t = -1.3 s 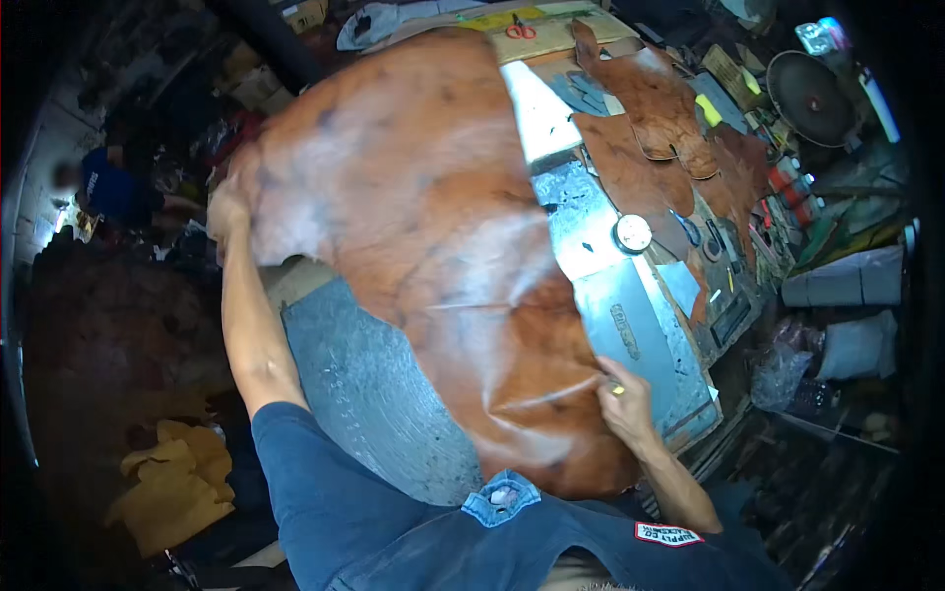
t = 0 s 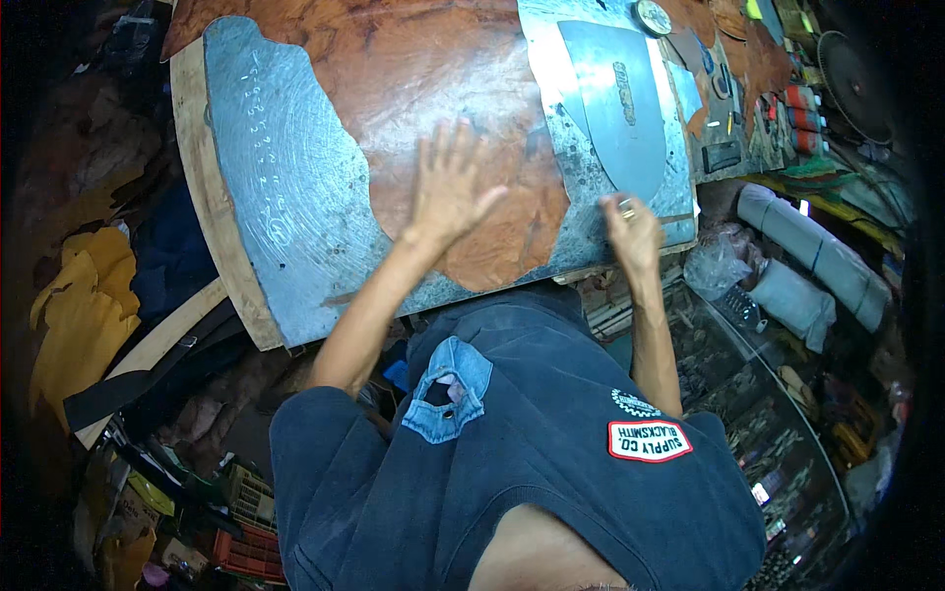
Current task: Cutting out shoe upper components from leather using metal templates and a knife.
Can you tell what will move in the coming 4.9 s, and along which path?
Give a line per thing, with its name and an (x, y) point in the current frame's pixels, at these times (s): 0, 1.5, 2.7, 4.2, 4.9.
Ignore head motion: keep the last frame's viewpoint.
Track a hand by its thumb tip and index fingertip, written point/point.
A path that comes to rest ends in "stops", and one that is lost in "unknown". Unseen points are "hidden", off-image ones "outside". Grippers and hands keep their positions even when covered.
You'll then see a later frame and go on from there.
brown leather hide: (428, 96) (382, 47) stops
large rounded metal template: (617, 103) (617, 103) (558, 134) (492, 152) (490, 150)
cutting knife: hidden (668, 157) (624, 214) (571, 177) (583, 187)
left hand: (501, 185)/(480, 129) (598, 178)/(586, 128) unknown
right hand: (604, 198)/(610, 199) (659, 112)/(661, 127) (614, 175)/(615, 155) (557, 182)/(557, 161) (560, 184)/(556, 176)

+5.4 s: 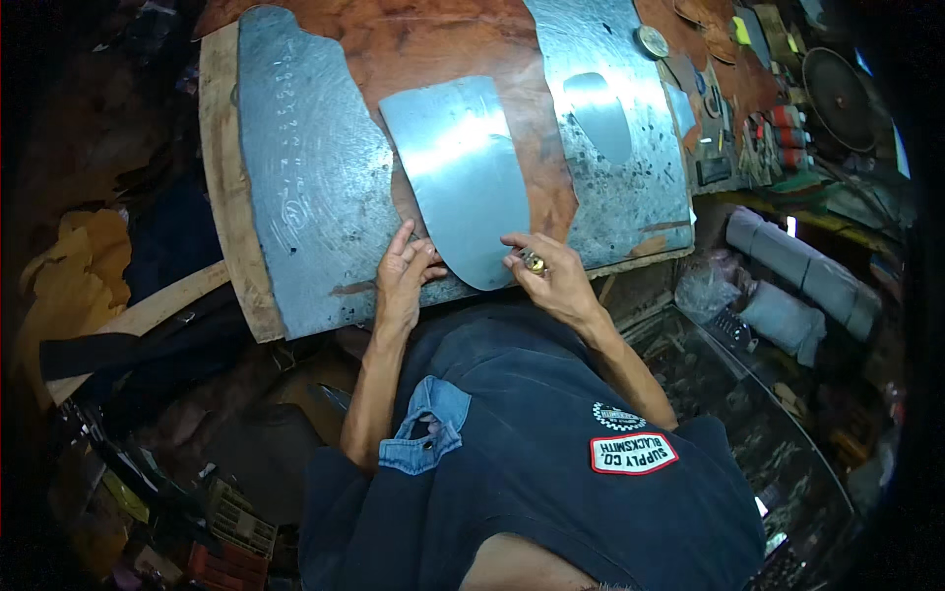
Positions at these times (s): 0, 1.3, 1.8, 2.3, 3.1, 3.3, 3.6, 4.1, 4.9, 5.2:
large rounded metal template: (461, 177) (565, 156) (507, 154) (523, 162) stops
cutting knife: (532, 262) (612, 246) (573, 214) (566, 259) (556, 275) (553, 271) (549, 274) (559, 288) (453, 102) (453, 100)
left hand: (427, 243)/(406, 220) (470, 249)/(447, 201) (442, 144)/(432, 92) (445, 138)/(436, 90) (442, 153)/(432, 103) (440, 154)/(431, 102) (442, 161)/(433, 105) (477, 145)/(471, 125) (515, 114)/(488, 109) (508, 124)/(486, 113)
right hand: (508, 260)/(506, 239) (603, 230)/(607, 211) (554, 217)/(553, 198) (547, 253)/(563, 219) (532, 274)/(561, 224) (532, 274)/(559, 226) (533, 277)/(558, 229) (562, 279)/(552, 250) (453, 112)/(451, 94) (453, 112)/(451, 92)

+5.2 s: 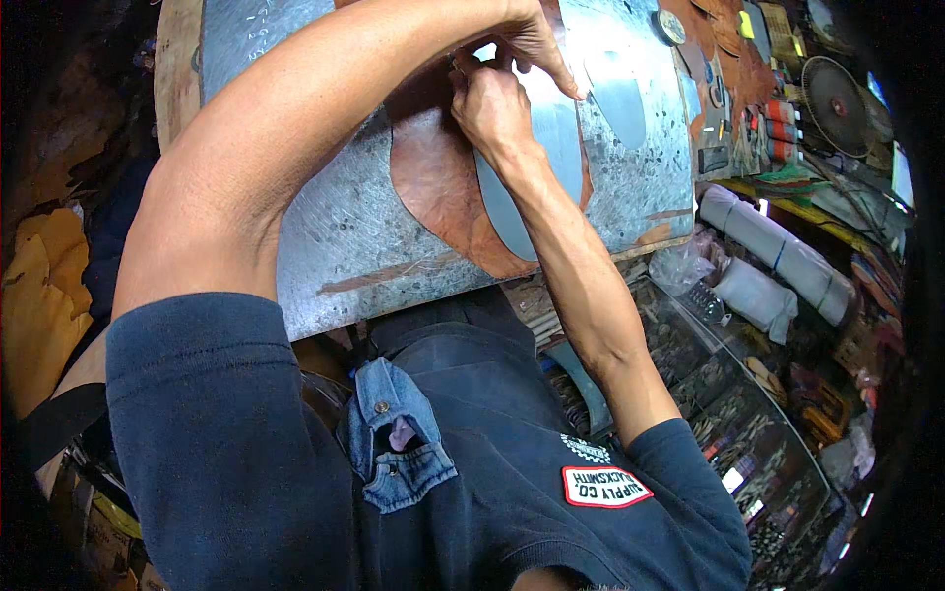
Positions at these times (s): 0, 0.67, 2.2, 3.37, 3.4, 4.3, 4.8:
cutting knife: (459, 65) (461, 67) (518, 260) (537, 265) (538, 264) (564, 249) (571, 221)
left hand: (525, 98)/(491, 82) (500, 108)/(478, 86) (473, 147)/(482, 104) (500, 202)/(527, 118) (501, 202)/(528, 118) (497, 206)/(523, 124) (494, 204)/(516, 118)
right hand: (459, 79)/(457, 56) (461, 83)/(457, 61) (523, 264)/(518, 243) (553, 275)/(542, 254) (555, 274)/(544, 254) (592, 249)/(563, 239) (609, 215)/(576, 216)

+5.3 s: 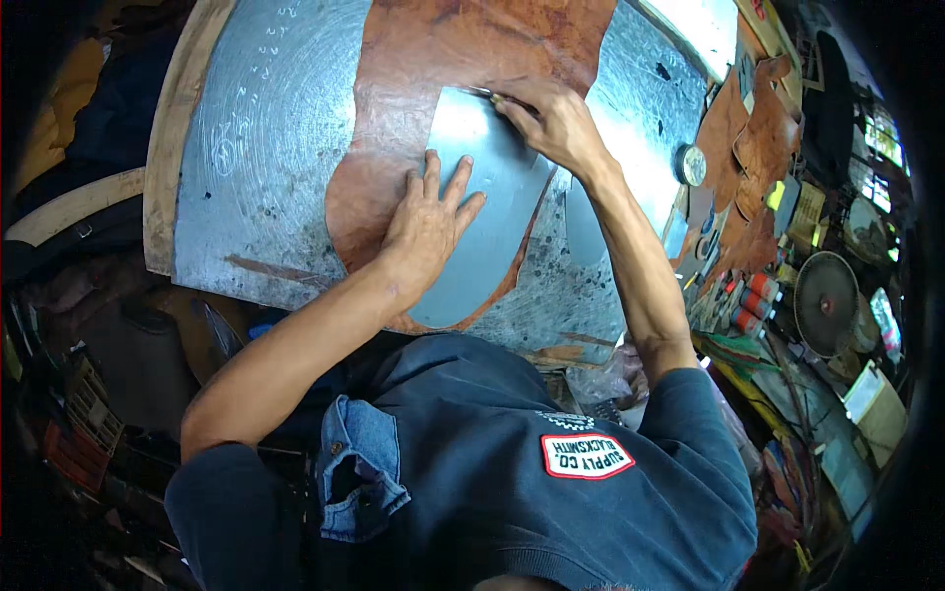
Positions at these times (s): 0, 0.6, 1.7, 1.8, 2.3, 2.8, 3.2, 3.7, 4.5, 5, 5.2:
cutting knife: (493, 96) (473, 88) (547, 123) (549, 126) (577, 151) (566, 163) (556, 156) (551, 160) (475, 313) (427, 337) (392, 358)
left hand: (432, 263)/(478, 191) (433, 261)/(480, 191) (423, 272)/(472, 192) (423, 271)/(473, 191) (418, 267)/(469, 187) (443, 252)/(488, 183) (444, 250)/(508, 182) unknown
right hand: (509, 105)/(503, 87) (485, 94)/(472, 78) (557, 130)/(545, 111) (561, 133)/(552, 115) (585, 159)/(581, 144) (564, 167)/(571, 157) (552, 160)/(562, 154) (549, 166)/(555, 160) (472, 318)/(484, 306) (426, 335)/(436, 331) (424, 339)/(427, 332)

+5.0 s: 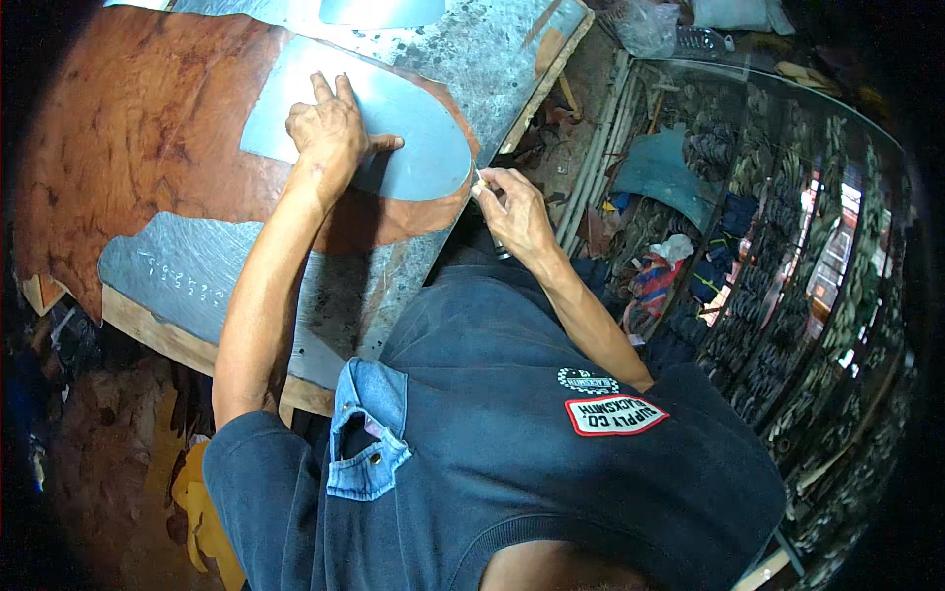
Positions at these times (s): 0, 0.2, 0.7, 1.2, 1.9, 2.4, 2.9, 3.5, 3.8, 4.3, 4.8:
large rounded metal template: (369, 121) (369, 121) (369, 121) (369, 121) (369, 121) (343, 110) outside outside stops
cutting knife: (484, 188) (494, 230) (475, 103) (574, 238) (490, 91) (474, 75) outside outside outside hidden hidden
thin leather scrap strip: (450, 106) (450, 106) (438, 83) hidden hidden hidden hidden hidden hidden hidden hidden
left hand: (392, 144)/(335, 72) (391, 144)/(333, 72) (402, 135)/(338, 96) (440, 192)/(400, 154) (444, 192)/(402, 160) (437, 208)/(389, 175) (391, 192)/(342, 178) (392, 197)/(341, 183) (397, 189)/(345, 179) (500, 172)/(450, 148) (436, 267)/(403, 265)
right hand: (480, 189)/(483, 176) (482, 192)/(482, 185) (456, 114)/(475, 101) (575, 188)/(574, 196) (471, 100)/(469, 81) (452, 92)/(451, 85) outside outside outside outside outside

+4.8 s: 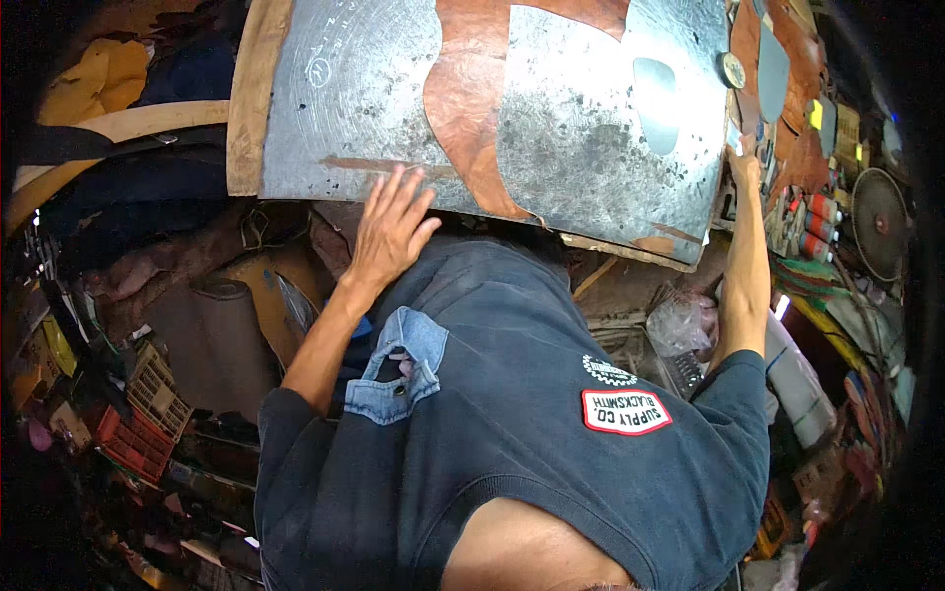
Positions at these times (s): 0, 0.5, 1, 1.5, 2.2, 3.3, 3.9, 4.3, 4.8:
cutting knife: hidden hidden (742, 171) (454, 89) (502, 167) (531, 268) (465, 109) (464, 109) (461, 126)
small angular metal template: (734, 139) (731, 141) (719, 125) (466, 134) (471, 117) (487, 116) (458, 95) stops
left hand: (433, 218)/(427, 185) (451, 173)/(455, 142) (441, 132)/(438, 109) (422, 134)/(420, 101) (438, 142)/(448, 113) (447, 135)/(453, 120) (555, 153)/(540, 141) (546, 153)/(535, 141) (541, 80)/(519, 134)
right hand: (726, 146)/(743, 135) (714, 146)/(729, 153) (729, 127)/(725, 118) (472, 98)/(461, 84) (501, 170)/(505, 132) (535, 200)/(517, 199) (460, 117)/(472, 100) (460, 120)/(469, 99) (457, 142)/(467, 121)

